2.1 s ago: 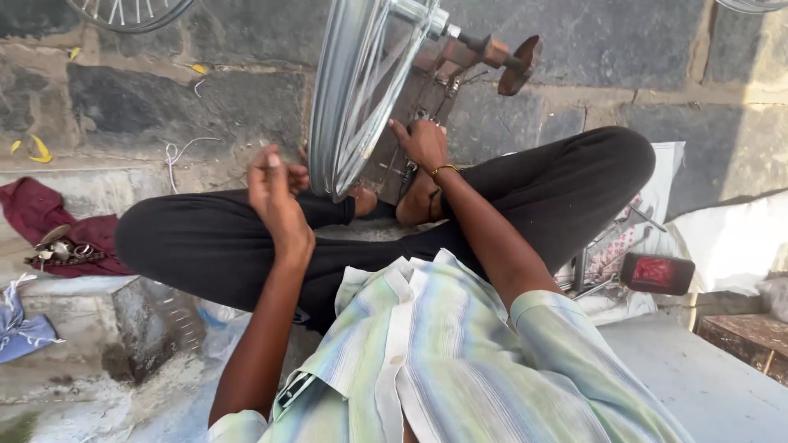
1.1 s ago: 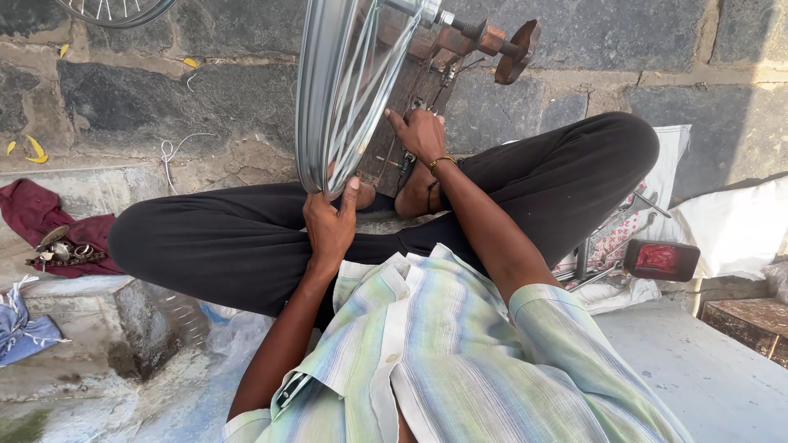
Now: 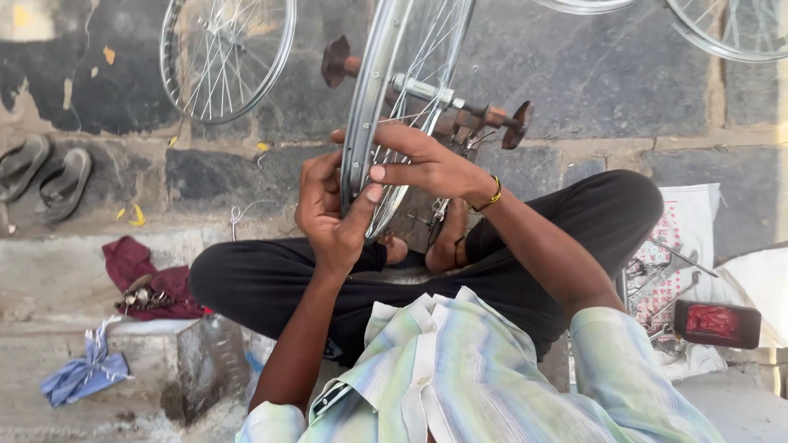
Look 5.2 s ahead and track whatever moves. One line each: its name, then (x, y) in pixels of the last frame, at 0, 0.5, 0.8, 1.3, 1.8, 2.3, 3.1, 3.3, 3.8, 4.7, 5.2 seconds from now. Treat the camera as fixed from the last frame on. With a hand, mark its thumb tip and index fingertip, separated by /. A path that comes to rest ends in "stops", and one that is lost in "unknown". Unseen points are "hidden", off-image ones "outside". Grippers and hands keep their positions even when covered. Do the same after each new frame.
silver spoked bicycle wheel: (412, 86) (419, 81) (425, 91) (431, 123) (425, 104) (425, 104) (426, 105) (429, 105) (425, 97) (418, 120) (421, 117)
small round metal spoke wrench: (379, 156) (382, 154) (425, 173) (488, 200) (465, 232) (437, 243) (399, 258) (398, 256) (434, 230) (406, 192) (415, 179)
left hand: (372, 186)/(346, 152) (376, 180)/(342, 140) (387, 174)/(374, 141) (348, 236)/(357, 225) (398, 183)/(395, 187) (408, 180)/(403, 186) (405, 177)/(402, 182) (406, 176)/(401, 183) (400, 180)/(393, 188) (392, 232)/(370, 204) (397, 211)/(379, 173)
right hand: (373, 175)/(345, 132) (369, 155)/(376, 139) (384, 170)/(387, 143) (485, 205)/(478, 199) (469, 240)/(460, 242) (438, 248)/(442, 246) (387, 259)/(399, 254) (391, 258)/(402, 253) (423, 248)/(435, 238) (389, 212)/(378, 183) (403, 186)/(391, 154)

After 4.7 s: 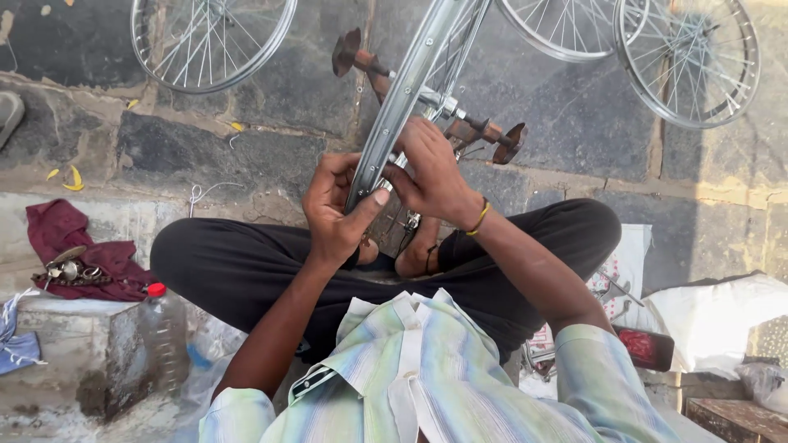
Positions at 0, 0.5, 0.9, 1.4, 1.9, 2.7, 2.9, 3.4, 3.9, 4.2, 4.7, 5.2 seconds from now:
silver spoked bicycle wheel: (421, 94) (427, 89) (422, 95) (425, 96) (438, 96) (435, 92) (436, 93) (428, 93) (422, 81) (426, 86) (439, 96) (437, 94)
small round metal spoke wrench: (399, 160) (417, 142) (411, 114) (469, 169) (435, 223) (373, 229) (371, 232) (389, 223) (391, 192) (413, 187) (449, 179) (484, 171)
left hand: (383, 193)/(365, 164) (398, 167)/(385, 129) (401, 144)/(371, 89) (353, 165)/(354, 175) (381, 166)/(373, 173) (380, 167)/(371, 178) (383, 168)/(371, 180) (377, 172)/(368, 180) (360, 225)/(361, 208) (392, 213)/(367, 173) (420, 174)/(413, 143) (317, 174)/(333, 177)
right hand: (379, 177)/(375, 146) (404, 147)/(399, 114) (410, 126)/(417, 108) (467, 181)/(467, 183) (432, 226)/(434, 231) (362, 235)/(378, 229) (360, 232)/(376, 230) (377, 231)/(390, 220) (394, 202)/(389, 182) (389, 204)/(383, 169) (408, 173)/(419, 150) (477, 172)/(477, 171)

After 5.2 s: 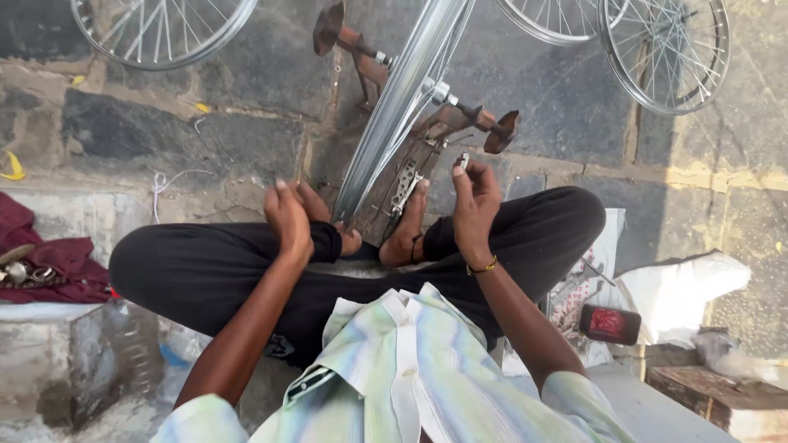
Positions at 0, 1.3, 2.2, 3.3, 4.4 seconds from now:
silver spoked bicycle wheel: (412, 78) (420, 81) (420, 79) (400, 64) (405, 84)
small round metal spoke wrench: (463, 161) (385, 203) (353, 230) (362, 196) hidden
left hand: (286, 164)/(303, 167) (363, 160)/(348, 175) (367, 159)/(345, 172) (320, 187)/(339, 184) (371, 132)/(364, 141)
right hand: (457, 162)/(456, 161) (384, 216)/(389, 207) (340, 226)/(356, 227) (379, 206)/(367, 179) (375, 161)/(379, 115)

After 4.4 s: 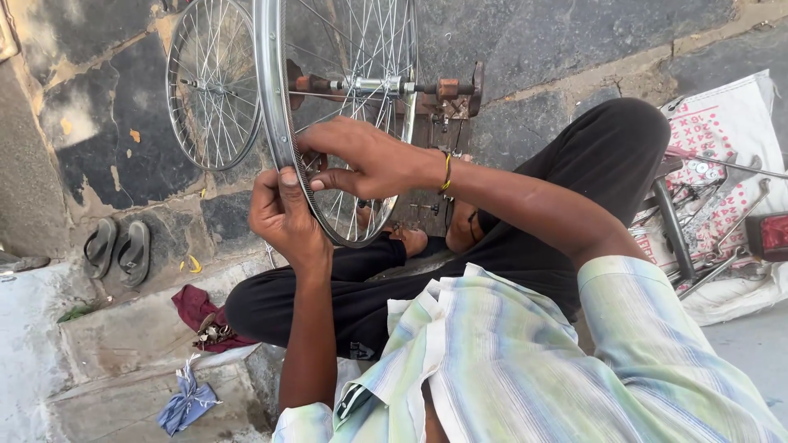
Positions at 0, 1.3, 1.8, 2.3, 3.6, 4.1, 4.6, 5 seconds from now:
silver spoked bicycle wheel: (359, 85) (360, 89) (353, 93) (353, 91) (346, 90) (333, 99) (338, 96) (331, 98)
left hand: (288, 176)/(297, 181) (331, 238)/(338, 233) (381, 232)/(360, 219) (376, 235)/(365, 229) (374, 242)/(357, 229) (290, 267)/(282, 246) (340, 224)/(309, 205) (313, 194)/(282, 172)
right hand: (317, 192)/(299, 152) (404, 161)/(431, 170) (401, 164)/(430, 173) (402, 162)/(429, 174) (400, 160)/(430, 171) (402, 162)/(428, 170) (329, 207)/(317, 181) (324, 179)/(315, 153)

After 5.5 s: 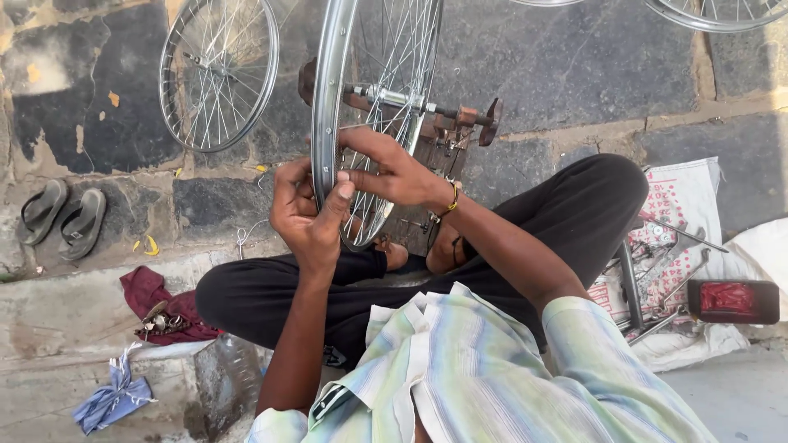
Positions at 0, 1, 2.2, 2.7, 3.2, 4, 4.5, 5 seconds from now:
silver spoked bicycle wheel: (384, 96) (387, 111) (394, 112) (392, 111) (380, 125) (395, 108) (394, 102) (395, 129)
small round metal spoke wrench: hidden (427, 159) hidden hidden hidden hidden (384, 230) hidden
left hand: (347, 185)/(319, 164) (321, 232)/(334, 205) (392, 245)/(371, 231) (390, 247)/(377, 237) (358, 207)/(316, 172) (386, 247)/(372, 235) (374, 253)/(345, 225) (363, 221)/(337, 193)
right hand: (344, 182)/(329, 139) (418, 177)/(426, 178) (414, 188)/(439, 206) (412, 189)/(438, 208) (413, 189)/(439, 209) (412, 189)/(438, 209) (392, 244)/(383, 222) (359, 204)/(352, 180)

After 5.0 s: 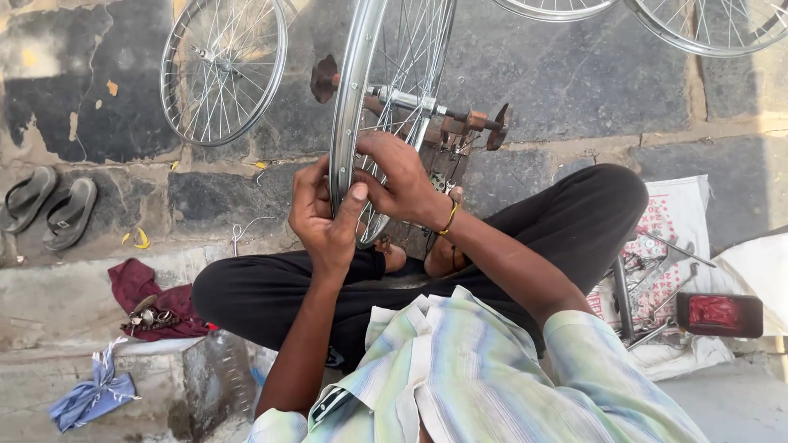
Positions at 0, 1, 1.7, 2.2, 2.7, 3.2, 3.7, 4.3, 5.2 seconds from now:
silver spoked bicycle wheel: (396, 97) (430, 93) (397, 90) (397, 92) (381, 87) (396, 86) (397, 80) (401, 98) (405, 91)
left hand: (362, 186)/(336, 158) (336, 224)/(359, 223) (378, 230)/(363, 217) (388, 228)/(377, 222) (347, 188)/(305, 155) (385, 232)/(365, 212) (360, 230)/(345, 215) (367, 191)/(340, 157) (322, 218)/(346, 214)
right hand: (358, 173)/(353, 145) (437, 179)/(454, 184) (417, 168)/(443, 185) (417, 168)/(441, 186) (418, 168)/(441, 186) (417, 167)/(441, 185) (419, 179)/(437, 181) (366, 185)/(344, 146) (455, 157)/(458, 153)

